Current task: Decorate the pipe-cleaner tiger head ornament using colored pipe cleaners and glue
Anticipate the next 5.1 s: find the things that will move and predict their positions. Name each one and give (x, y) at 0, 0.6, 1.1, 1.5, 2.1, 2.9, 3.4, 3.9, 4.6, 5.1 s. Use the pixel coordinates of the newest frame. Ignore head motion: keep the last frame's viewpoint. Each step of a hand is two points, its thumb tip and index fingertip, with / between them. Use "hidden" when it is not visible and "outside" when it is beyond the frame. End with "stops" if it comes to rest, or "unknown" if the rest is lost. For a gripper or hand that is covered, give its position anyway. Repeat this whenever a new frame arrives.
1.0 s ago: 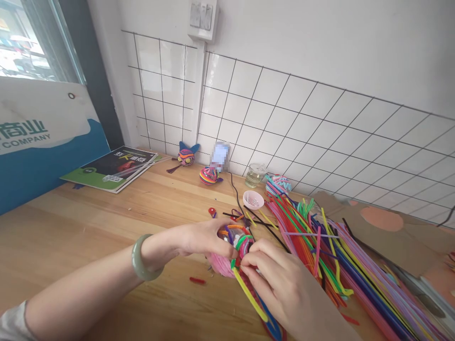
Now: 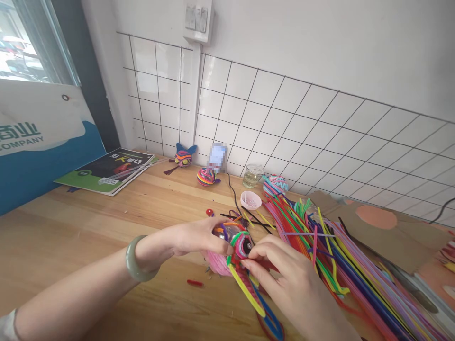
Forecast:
multicolored pipe-cleaner tiger head ornament: (231, 245) (231, 245) (231, 246) (232, 247) (234, 252) (234, 255) stops
long red pipe cleaner: hidden (254, 260) (264, 264) (277, 270) (276, 273) (277, 281) stops
left hand: (234, 256)/(246, 242) (234, 252)/(247, 232) (234, 257)/(248, 236) (232, 258)/(248, 245) (229, 263)/(248, 244) (231, 268)/(250, 247) (232, 266)/(251, 244) (233, 267)/(251, 243) stops
right hand: (248, 257)/(251, 269) (256, 256)/(252, 269) (256, 259)/(254, 270) (257, 265)/(254, 269) (261, 271)/(259, 285) (261, 275)/(261, 288) (255, 271)/(255, 283) (254, 270)/(253, 285) (256, 272)/(257, 284) (256, 273)/(260, 285)

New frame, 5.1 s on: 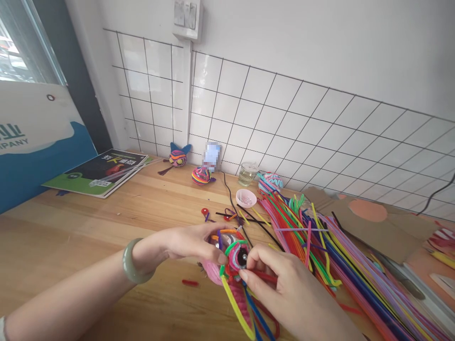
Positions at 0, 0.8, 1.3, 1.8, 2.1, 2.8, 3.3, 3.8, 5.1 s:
multicolored pipe-cleaner tiger head ornament: (228, 256) (229, 254) (229, 253) (229, 252) (229, 253) (228, 249) (227, 249) (228, 253) (205, 191)
long red pipe cleaner: (268, 278) (268, 273) (268, 271) (267, 271) (266, 271) (265, 268) (267, 254) (322, 245) (237, 154)
left hand: (228, 266)/(243, 239) (235, 252)/(244, 238) (237, 274)/(245, 248) (235, 258)/(243, 239) (237, 271)/(241, 244) (234, 265)/(242, 236) (235, 257)/(241, 233) (235, 257)/(242, 240) (211, 186)/(210, 180)
right hand: (249, 270)/(253, 283) (248, 266)/(252, 279) (249, 265)/(251, 274) (248, 266)/(251, 274) (247, 265)/(249, 274) (245, 261)/(244, 270) (248, 249)/(241, 252) (258, 252)/(243, 248) unknown

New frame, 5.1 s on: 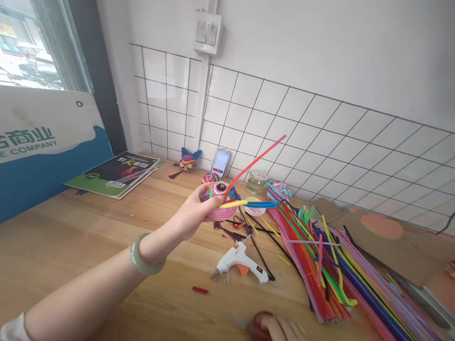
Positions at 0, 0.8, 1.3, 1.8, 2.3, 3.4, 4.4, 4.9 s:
multicolored pipe-cleaner tiger head ornament: (220, 199) (245, 255) (245, 267) (245, 270) (245, 271) (244, 273) (240, 267) (243, 264)
long red pipe cleaner: (252, 164) (336, 251) (351, 288) (349, 315) (347, 318) (326, 319) (279, 271) (279, 271)
red-handled scissors: hidden (303, 286) (297, 302) (294, 308) (291, 313) (283, 317) (307, 295) (307, 308)
left hand: (228, 195)/(224, 188) (253, 258)/(259, 238) (248, 275)/(255, 248) (248, 281)/(261, 259) (249, 284)/(260, 262) (246, 285)/(258, 266) (245, 273)/(253, 255) (246, 267)/(256, 244)

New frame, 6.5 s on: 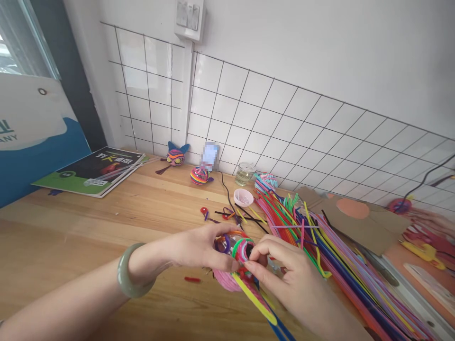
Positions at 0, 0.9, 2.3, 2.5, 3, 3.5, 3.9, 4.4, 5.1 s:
multicolored pipe-cleaner tiger head ornament: (233, 259) (232, 261) (232, 259) (232, 252) (233, 242) (232, 230) (222, 204) (213, 189) (212, 187)
white hot glue gun: hidden hidden hidden hidden hidden (219, 256) (219, 256) (231, 248) (269, 229)
left hand: (240, 270)/(249, 243) (238, 275)/(247, 245) (235, 269)/(246, 241) (236, 266)/(245, 238) (233, 260)/(246, 225) (236, 247)/(243, 216) (225, 214)/(226, 190) (215, 191)/(215, 178) (214, 198)/(216, 170)
right hand: (250, 260)/(254, 272) (248, 261)/(252, 274) (248, 258)/(253, 266) (258, 250)/(260, 259) (272, 258)/(273, 273) (279, 253)/(276, 266) (287, 265)/(282, 266) (248, 261)/(240, 255) (265, 216)/(264, 223)

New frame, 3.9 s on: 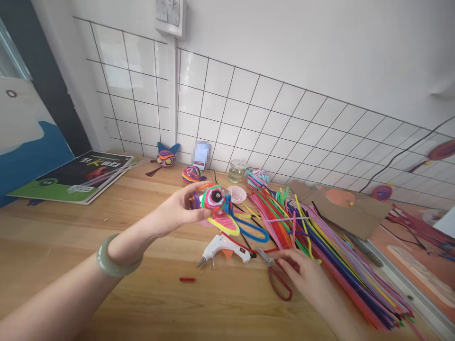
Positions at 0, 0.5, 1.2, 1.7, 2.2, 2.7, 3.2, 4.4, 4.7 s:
multicolored pipe-cleaner tiger head ornament: (212, 202) (202, 188) (200, 186) (212, 214) (213, 219) (206, 230) (200, 235) (200, 227) (200, 227)
white hot glue gun: (225, 246) (222, 246) (257, 223) (258, 203) (260, 211) (258, 205) (245, 215) (224, 217) (222, 218)
left hand: (215, 212)/(216, 188) (204, 189)/(205, 176) (201, 196)/(203, 168) (214, 215)/(225, 200) (220, 229)/(223, 206) (209, 237)/(216, 223) (198, 246)/(207, 217) (200, 223)/(202, 231) (199, 222)/(201, 229)
right hand: (279, 257)/(275, 258) (242, 256)/(235, 251) (255, 211)/(256, 218) (271, 208)/(264, 216) (270, 223)/(271, 227) (269, 215)/(272, 232) (250, 224)/(250, 223) (235, 227)/(233, 225) (231, 226)/(230, 224)

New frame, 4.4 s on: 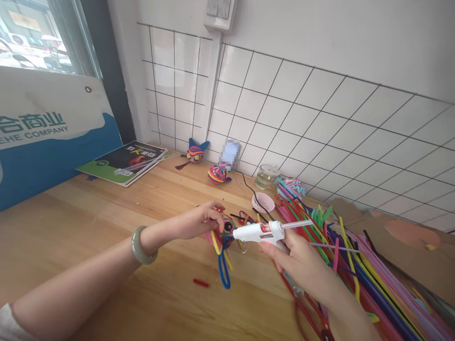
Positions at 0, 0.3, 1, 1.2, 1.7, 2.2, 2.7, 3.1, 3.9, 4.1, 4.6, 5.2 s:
white hot glue gun: (261, 234) (257, 233) (252, 235) (253, 235) (253, 235) (253, 235) (252, 235) (253, 235) (260, 267) (254, 267) (248, 277) (248, 277)
left hand: (222, 226)/(223, 235) (221, 225)/(222, 232) (221, 226)/(223, 232) (220, 226)/(223, 233) (218, 226)/(224, 232) (219, 227)/(224, 233) (218, 226)/(224, 233) (219, 226)/(224, 233) (220, 226)/(231, 222) (220, 226)/(233, 217) (221, 230)/(235, 222) (222, 230)/(234, 224)
right hand: (262, 242)/(259, 238) (257, 239)/(255, 235) (251, 244)/(255, 243) (253, 243)/(254, 241) (253, 242)/(255, 240) (253, 243)/(255, 241) (254, 242)/(255, 241) (255, 243)/(258, 245) (263, 273)/(264, 278) (258, 266)/(272, 275) (229, 238)/(232, 237) (231, 236)/(234, 238)

